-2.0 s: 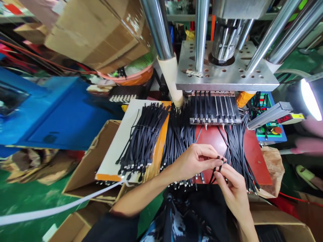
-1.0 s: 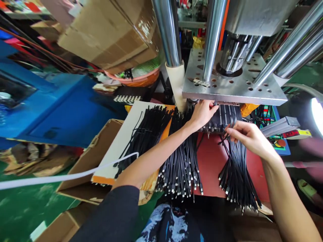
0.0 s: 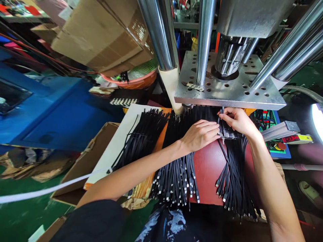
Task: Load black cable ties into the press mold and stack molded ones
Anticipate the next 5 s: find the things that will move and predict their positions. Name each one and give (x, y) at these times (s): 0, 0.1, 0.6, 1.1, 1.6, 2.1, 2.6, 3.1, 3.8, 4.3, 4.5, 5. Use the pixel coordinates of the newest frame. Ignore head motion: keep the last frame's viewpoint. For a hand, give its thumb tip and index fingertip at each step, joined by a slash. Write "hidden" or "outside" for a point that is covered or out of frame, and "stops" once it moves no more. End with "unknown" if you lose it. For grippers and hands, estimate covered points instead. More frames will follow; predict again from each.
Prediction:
pair of black cable ties: (221, 122) (221, 123) (222, 120) (221, 119) (218, 119) (209, 119) (216, 119) stops
pair of black cable ties: hidden hidden hidden hidden hidden hidden (234, 169) (207, 174) (217, 192) (222, 192) (218, 188) (218, 162)
left hand: (219, 136)/(220, 133) (220, 135)/(221, 134) (221, 146)/(223, 131) (223, 124)/(222, 111) (212, 110)/(218, 107) (173, 155)/(169, 159) (182, 160)/(177, 162) (213, 187)/(214, 197) (230, 187)/(226, 186) (235, 189)/(229, 180) (241, 186)/(226, 179) (233, 127)/(224, 132)
right hand: (218, 115)/(222, 120) (219, 115)/(222, 119) (219, 114)/(220, 112) (229, 118)/(223, 110) (228, 111)/(221, 104) (218, 113)/(211, 104) (232, 171)/(237, 178) (208, 206)/(215, 219) (214, 195)/(211, 204) (221, 190)/(217, 191) (218, 184)/(218, 193) (213, 188)/(220, 200)

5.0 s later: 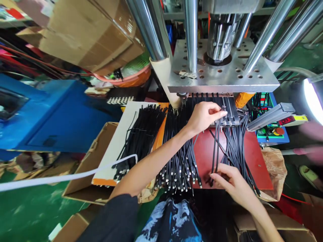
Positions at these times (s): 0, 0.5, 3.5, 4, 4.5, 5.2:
pair of black cable ties: (216, 148) (230, 111) hidden hidden hidden hidden
left hand: (229, 113)/(220, 119) (225, 120)/(230, 113) (178, 190)/(179, 190) (111, 140)/(125, 136) (122, 128)/(126, 137) (126, 128)/(125, 138)
right hand: (213, 172)/(220, 183) (225, 103)/(230, 109) unknown

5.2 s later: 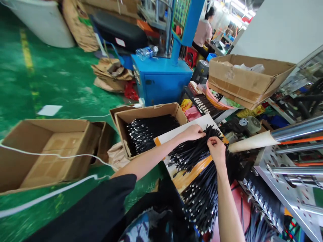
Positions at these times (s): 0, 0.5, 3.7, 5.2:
left hand: (206, 134)/(200, 139) (210, 133)/(204, 137) (222, 194)/(214, 190) (204, 160)/(203, 154)
right hand: (209, 140)/(208, 141) (213, 142)/(213, 144) outside outside

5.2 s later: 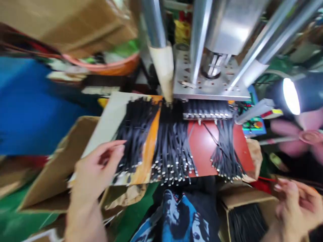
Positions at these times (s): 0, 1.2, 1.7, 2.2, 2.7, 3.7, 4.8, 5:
batch of molded black cable ties: (207, 109) (202, 105) (216, 127) (204, 167) (208, 188) hidden hidden hidden
pair of black cable ties: hidden hidden hidden hidden hidden hidden (200, 165) (200, 158)
left hand: (126, 149)/(128, 142) (180, 172)/(186, 173) (170, 147)/(175, 133) (214, 194)/(215, 204) (206, 225)/(210, 233) (102, 185)/(93, 167) (203, 168)/(207, 170) (203, 174)/(202, 183)
right hand: (295, 185)/(297, 186) (210, 87)/(209, 86) (249, 126)/(246, 122) (235, 146)/(230, 146) (247, 203)/(232, 191) (181, 153)/(188, 144) (210, 192)/(214, 195) (226, 154)/(227, 154)

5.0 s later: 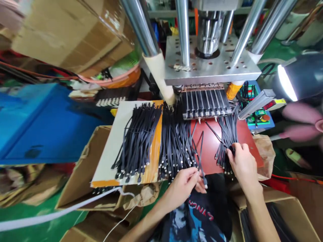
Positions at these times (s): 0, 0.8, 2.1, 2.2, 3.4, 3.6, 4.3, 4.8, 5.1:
pair of black cable ties: (200, 156) (214, 160) (197, 143) (194, 138) (193, 106) (193, 105) (194, 107) (187, 99) (189, 103)
pair of black cable ties: hidden hidden hidden hidden hidden hidden hidden (200, 154) (204, 185)
left hand: (203, 172)/(205, 181) (213, 178)/(217, 192) (198, 127)/(200, 129) (192, 111)/(194, 113) (192, 126)/(193, 114) (194, 125)/(194, 110) (189, 92)/(190, 96) (187, 111)/(193, 110) (197, 165)/(203, 162)
right hand: (228, 150)/(230, 151) (213, 173)/(214, 174) (194, 157)/(201, 165) (193, 161)/(199, 169) (192, 96)/(192, 97) (201, 108)/(192, 103) (198, 92)/(193, 89) (207, 162)/(209, 167) (209, 179)/(215, 186)

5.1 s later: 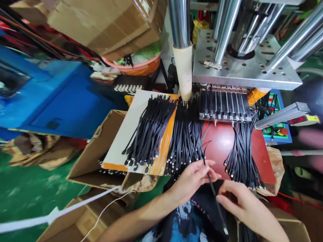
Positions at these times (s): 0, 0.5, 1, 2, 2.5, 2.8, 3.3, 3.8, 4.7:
pair of black cable ties: (214, 192) (219, 151) (221, 161) (221, 162) (218, 159) (214, 145) (220, 109) (219, 104) (219, 106)
left hand: (210, 169)/(214, 167) (225, 166)/(220, 173) (227, 166)/(230, 174) (230, 155)/(226, 157) (236, 151)/(222, 148) (228, 124)/(219, 127) (211, 98)/(211, 89) (214, 125)/(220, 116) (219, 94)/(218, 91)
right hand: (218, 185)/(223, 194) (228, 160)/(232, 167) (219, 212)/(219, 209) (221, 170)/(220, 170) (217, 161)/(218, 169) (207, 160)/(213, 169) (220, 102)/(224, 108) (216, 96)/(217, 98) (225, 88)/(220, 85)

